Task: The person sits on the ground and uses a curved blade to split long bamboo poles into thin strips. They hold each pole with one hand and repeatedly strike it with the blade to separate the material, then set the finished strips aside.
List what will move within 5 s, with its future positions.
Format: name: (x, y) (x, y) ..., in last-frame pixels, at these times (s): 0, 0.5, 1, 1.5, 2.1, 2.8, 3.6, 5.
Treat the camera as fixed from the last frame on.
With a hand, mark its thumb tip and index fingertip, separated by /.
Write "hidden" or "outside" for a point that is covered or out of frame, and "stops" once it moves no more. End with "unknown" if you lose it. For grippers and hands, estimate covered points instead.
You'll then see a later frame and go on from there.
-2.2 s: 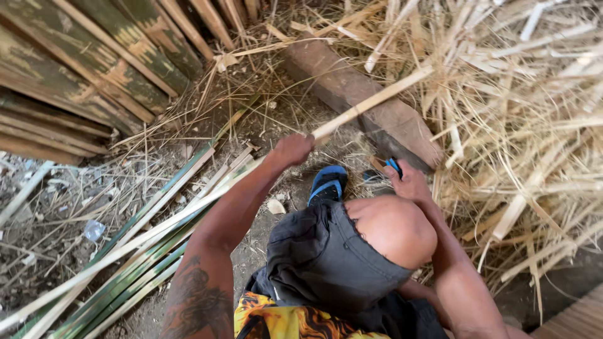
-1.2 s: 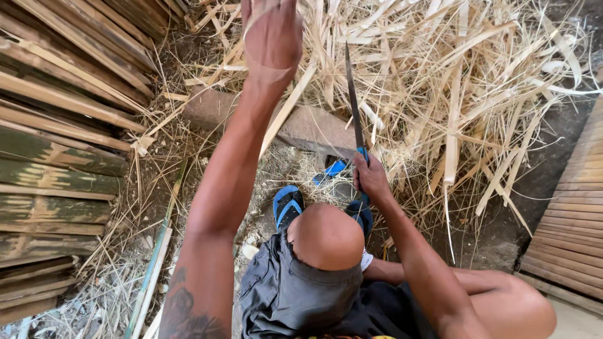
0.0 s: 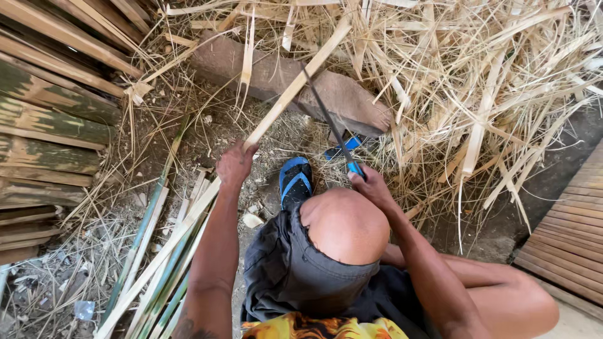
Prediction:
curved knife with blue handle: (332, 127) (369, 165) (439, 85) (305, 146) (308, 151) (334, 107) (362, 95) (330, 114)
long bamboo strip, green outside and pale inside: (224, 176) (240, 183) (255, 192) (265, 182) (266, 178) (260, 186) (251, 187) (264, 183)
left hand: (257, 145)/(243, 144) (271, 149)/(264, 146) (274, 174)/(270, 154) (285, 162)/(279, 155) (281, 165)/(275, 167) (280, 166)/(277, 174) (274, 173)/(265, 161) (285, 162)/(284, 164)
right hand: (352, 172)/(355, 176) (365, 165)/(368, 166) (408, 118)/(403, 124) (341, 177)/(355, 171) (355, 160)/(369, 160) (354, 152)/(371, 154) (383, 146)/(392, 151) (352, 162)/(366, 161)

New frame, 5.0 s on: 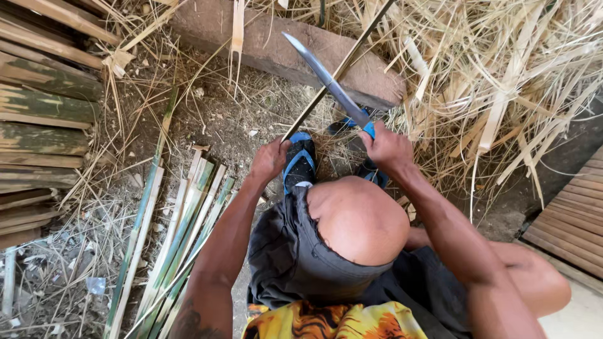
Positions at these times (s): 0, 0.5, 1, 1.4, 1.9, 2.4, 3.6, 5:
curved knife with blue handle: (334, 88) (323, 113) (390, 46) (330, 66) (336, 32) (305, 67) (368, 62) (303, 98)
long bamboo strip, green outside and pale inside: (264, 166) (240, 181) (217, 197) (213, 202) (195, 206) (64, 174) (248, 180) (239, 195)
left hand: (286, 142)/(284, 143) (258, 162)/(256, 162) (237, 171)/(234, 166) (256, 137)/(271, 136) (260, 135)/(243, 118) (216, 109)/(201, 80) (261, 161)/(253, 159) (259, 169)/(253, 170)
right hand: (358, 141)/(373, 139) (375, 125)/(394, 123) (386, 106)/(400, 108) (358, 120)/(374, 112) (360, 88)/(370, 80) (333, 119)/(340, 112) (360, 120)/(369, 123) (346, 128)/(361, 130)

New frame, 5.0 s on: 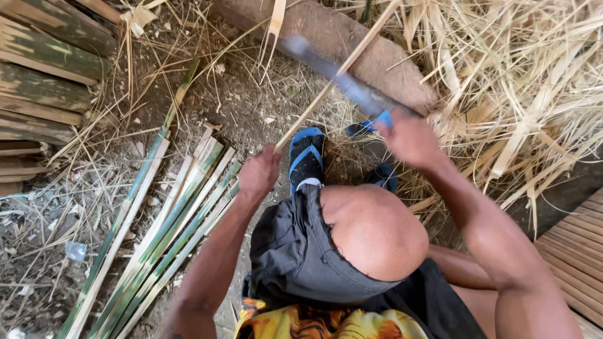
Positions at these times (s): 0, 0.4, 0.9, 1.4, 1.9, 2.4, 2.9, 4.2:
curved knife with blue handle: (341, 82) (321, 123) (313, 117) (304, 138) (421, 30) (332, 82) (390, 49) (323, 103)
long bamboo strip, green outside and pale inside: (256, 172) (261, 170) (248, 174) (256, 162) (251, 170) (263, 166) (283, 148) (261, 164)
left hand: (281, 149)/(274, 149) (280, 147)/(276, 144) (268, 160)/(260, 157) (278, 145)/(268, 142) (273, 154)/(266, 150) (284, 146)/(279, 154) (310, 100)/(311, 110) (283, 140)/(278, 134)
right hand: (381, 123)/(395, 127) (376, 140)/(394, 134) (372, 135)/(387, 132) (351, 158)/(368, 145) (425, 83)/(443, 89) (366, 131)/(383, 125) (410, 93)/(425, 96) (378, 132)/(394, 129)

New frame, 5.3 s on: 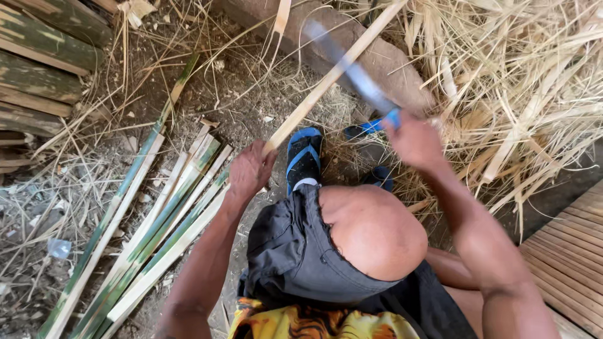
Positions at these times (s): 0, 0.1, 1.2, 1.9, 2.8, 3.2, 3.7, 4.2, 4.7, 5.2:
curved knife with blue handle: (356, 75) (309, 120) (322, 120) (324, 108) (377, 63) (335, 96) (330, 103) (409, 56) (405, 58) (412, 63)
long bamboo strip, green outside and pale inside: (249, 170) (252, 164) (256, 169) (276, 161) (258, 167) (259, 167) (260, 162) (248, 172) (253, 169) (281, 153)
left hand: (275, 148)/(263, 143) (277, 145)/(273, 147) (270, 151)/(272, 136) (317, 122)/(311, 114) (282, 147)/(278, 152) (284, 147)/(282, 150) (291, 143)/(280, 136) (278, 153)/(269, 152) (282, 146)/(274, 154) (341, 88)/(340, 88)
right hand: (384, 122)/(401, 121) (361, 152)/(379, 145) (374, 138)/(389, 142) (372, 142)/(387, 143) (400, 118)/(409, 117) (369, 143)/(384, 140) (369, 144)/(385, 141) (411, 113)/(427, 119) (408, 110)/(419, 115) (415, 104)/(423, 115)

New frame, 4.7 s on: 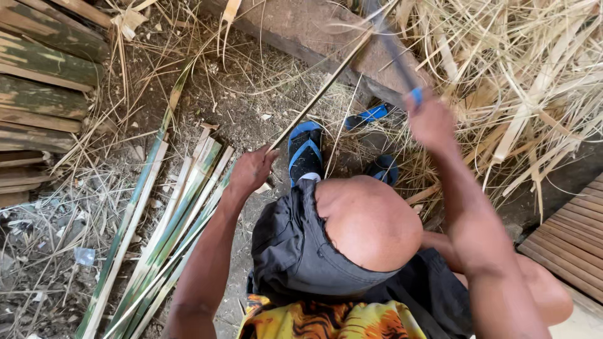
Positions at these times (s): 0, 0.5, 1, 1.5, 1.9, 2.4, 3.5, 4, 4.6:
curved knife with blue handle: (394, 49) (401, 53) (461, 37) (319, 121) (367, 71) (346, 95) (414, 53) (381, 66) (363, 82)
long bamboo strip, green outside and pale inside: (251, 172) (277, 155) (247, 182) (257, 172) (255, 172) (256, 173) (268, 157) (276, 163) (276, 174)
left hand: (277, 148)/(270, 155) (332, 85)/(331, 84) (272, 159)/(268, 150) (284, 142)/(276, 148) (284, 151)/(274, 149) (282, 156)/(276, 156) (314, 126)/(308, 96) (313, 127)/(310, 118) (298, 152)/(297, 154)
right hand: (400, 101)/(413, 106) (407, 94)/(417, 105) (447, 82)/(453, 92) (367, 153)/(383, 148) (395, 121)/(411, 122) (391, 124)/(408, 131) (425, 107)/(437, 116) (408, 119)/(420, 126) (396, 132)/(411, 136)

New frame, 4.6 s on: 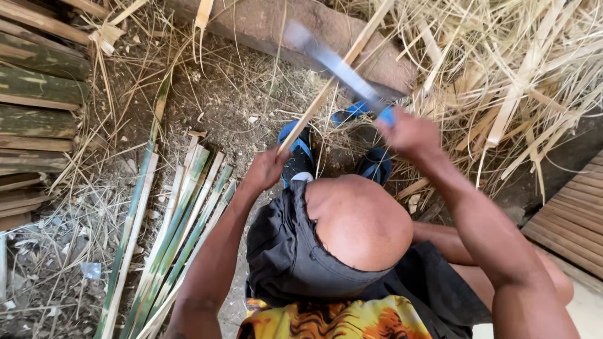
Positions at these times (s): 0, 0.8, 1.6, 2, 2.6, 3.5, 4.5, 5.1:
curved knife with blue handle: (344, 73) (380, 49) (407, 39) (339, 62) (395, 42) (346, 71) (399, 42) (386, 46)
long bamboo strip, green outside and pale inside: (265, 174) (250, 170) (248, 178) (259, 168) (251, 160) (246, 168) (255, 173) (260, 158)
left hand: (285, 150)/(285, 152) (273, 150)/(266, 137) (266, 160)/(262, 153) (278, 146)/(275, 142) (300, 106)/(296, 105) (267, 143)/(266, 138) (274, 151)/(269, 150) (288, 143)/(278, 125)
right hand: (381, 122)/(397, 124) (400, 100)/(416, 105) (421, 87)/(428, 98) (369, 120)/(388, 121) (404, 92)/(417, 99) (385, 113)/(398, 116) (402, 98)/(414, 99) (405, 97)/(422, 97)

